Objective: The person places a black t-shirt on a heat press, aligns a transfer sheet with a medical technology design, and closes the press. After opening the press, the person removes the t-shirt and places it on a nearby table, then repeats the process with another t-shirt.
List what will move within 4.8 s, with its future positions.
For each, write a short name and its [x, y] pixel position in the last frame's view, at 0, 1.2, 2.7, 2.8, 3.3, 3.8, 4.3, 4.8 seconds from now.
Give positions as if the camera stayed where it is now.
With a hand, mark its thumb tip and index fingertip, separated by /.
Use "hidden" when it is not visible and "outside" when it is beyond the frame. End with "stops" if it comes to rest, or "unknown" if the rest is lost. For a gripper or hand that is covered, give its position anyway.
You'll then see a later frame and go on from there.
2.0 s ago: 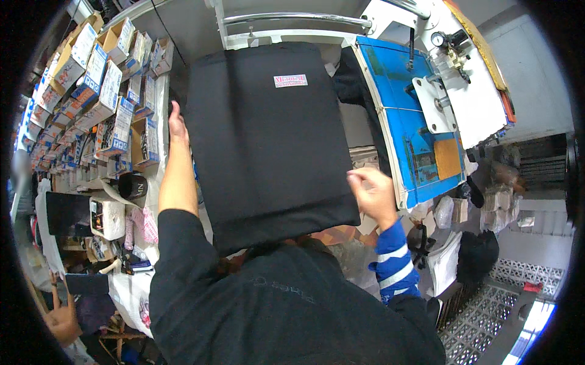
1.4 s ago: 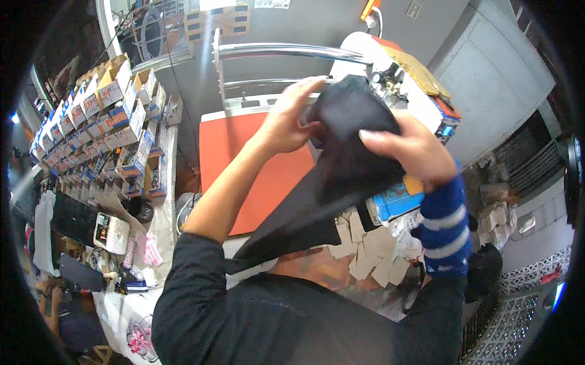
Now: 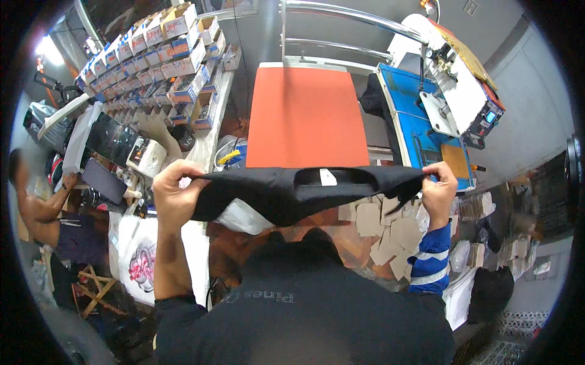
black t-shirt with small chest logo: [297, 196] [308, 124] [306, 127] [305, 128] [304, 137] [307, 134] [303, 143] [308, 143]
left hand: [205, 179]/[200, 172] [191, 116]/[181, 111] [276, 76]/[270, 69] [270, 82]/[264, 72] [237, 166]/[240, 168] [233, 173]/[237, 173] [235, 175]/[241, 175] [226, 172]/[235, 170]
right hand: [428, 175]/[426, 168] [433, 126]/[432, 118] [331, 78]/[342, 74] [336, 84]/[347, 77] [377, 168]/[372, 172] [383, 172]/[380, 174] [383, 175]/[377, 175] [380, 175]/[375, 175]

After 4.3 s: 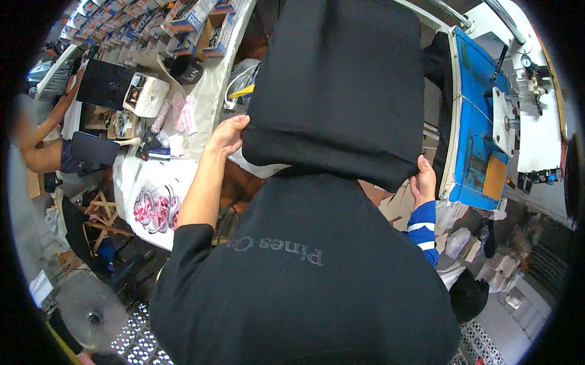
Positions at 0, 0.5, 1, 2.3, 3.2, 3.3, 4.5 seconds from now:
black t-shirt with small chest logo: [338, 91] [336, 93] [337, 89] [329, 91] [337, 88] [338, 89] [362, 74]
left hand: [247, 117]/[255, 117] [237, 114]/[248, 110] [258, 121]/[267, 125] [269, 2]/[270, 11] outside outside [189, 182]/[179, 183]
right hand: [420, 155]/[413, 152] [417, 155]/[412, 152] [397, 156]/[388, 152] [423, 47]/[421, 53] [405, 28]/[413, 23] [400, 26]/[408, 22] [411, 100]/[422, 101]

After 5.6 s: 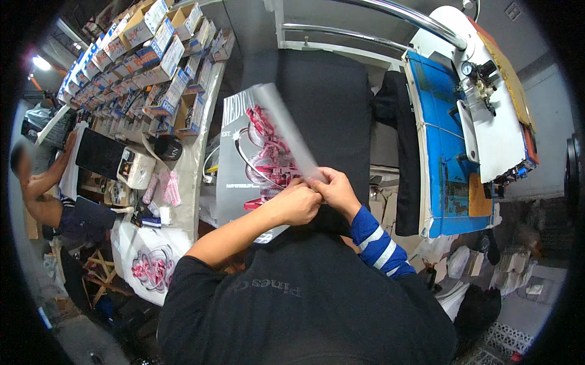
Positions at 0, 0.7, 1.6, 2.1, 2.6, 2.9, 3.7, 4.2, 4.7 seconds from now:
printed transfer sheet: [263, 160] [294, 128] [299, 128] [302, 126] [305, 124] [305, 125] [306, 129] [301, 143] [300, 146]
left hand: [318, 207]/[318, 202] [282, 149]/[276, 125] [255, 155]/[254, 138] [299, 97]/[302, 86] [303, 82]/[304, 71] [301, 79]/[303, 73] [302, 72]/[303, 62] [244, 179]/[244, 171] [247, 179]/[246, 170]
right hand: [314, 176]/[312, 172] [343, 173]/[352, 158] [338, 178]/[349, 163] [336, 180]/[347, 163] [335, 183]/[346, 167] [340, 183]/[347, 166] [344, 172]/[350, 163] [348, 191]/[353, 180] [346, 191]/[352, 180]

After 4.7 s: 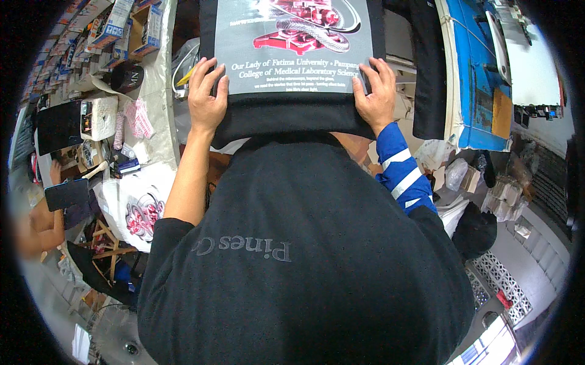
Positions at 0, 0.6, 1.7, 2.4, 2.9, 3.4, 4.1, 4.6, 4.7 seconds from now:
black t-shirt with small chest logo: [292, 50] [292, 50] [292, 50] [289, 38] [292, 30] [290, 14] [290, 14] [294, 23] [293, 25]
printed transfer sheet: [292, 27] [293, 13] [292, 17] [291, 21] [291, 21] [291, 16] stops
left hand: [225, 78]/[223, 67] [222, 80]/[222, 69] [225, 84]/[223, 74] outside outside [227, 46]/[226, 37] [228, 43]/[225, 36] outside outside
right hand: [355, 80]/[362, 67] [355, 82]/[362, 69] [354, 85]/[362, 71] outside outside [355, 60]/[362, 50] [353, 58]/[361, 49] outside outside

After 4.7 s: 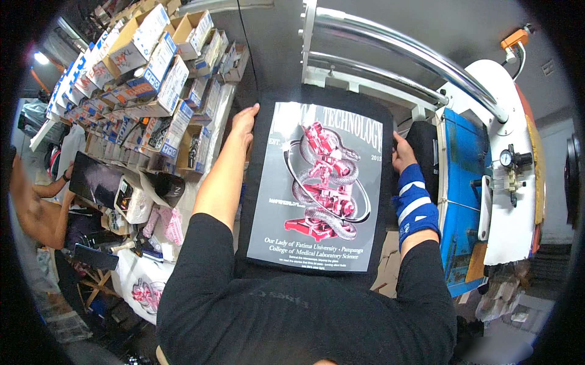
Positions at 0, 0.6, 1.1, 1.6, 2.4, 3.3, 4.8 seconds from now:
black t-shirt with small chest logo: [318, 182] [315, 186] [320, 193] [317, 195] [318, 198] [318, 191] [318, 191]
blue and white heat press head: [479, 199] [479, 199] [479, 199] [479, 199] [479, 199] [462, 213] [340, 362]
left hand: [258, 104]/[264, 108] [243, 107]/[244, 106] [254, 197]/[257, 192] [238, 208]/[236, 203] [222, 219]/[221, 210] [214, 258]/[214, 253] [288, 289]/[284, 283]
right hand: [392, 133]/[388, 134] [397, 132]/[393, 131] [380, 221]/[384, 216] [380, 239]/[379, 237] [392, 243]/[391, 239] [475, 247]/[480, 250] [406, 275]/[417, 265]

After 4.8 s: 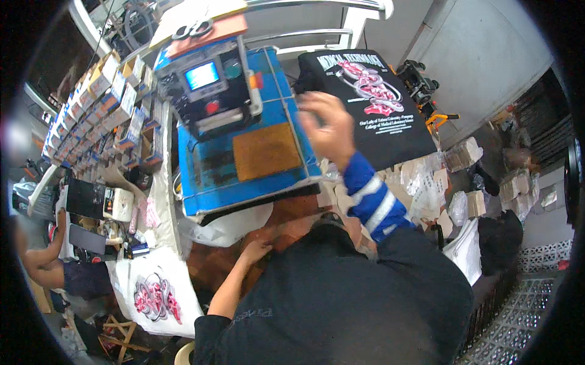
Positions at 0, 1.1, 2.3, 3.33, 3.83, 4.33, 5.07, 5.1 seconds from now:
black printed t-shirt: [370, 100] [438, 275] [428, 347] [430, 360] [430, 360] hidden hidden hidden
printed transfer sheet: hidden outside outside outside outside [256, 260] [217, 227] [215, 227]
left hand: [271, 248]/[268, 246] [421, 349]/[416, 360] [459, 299]/[458, 305] [374, 351]/[381, 359] [379, 356]/[385, 363] outside outside outside

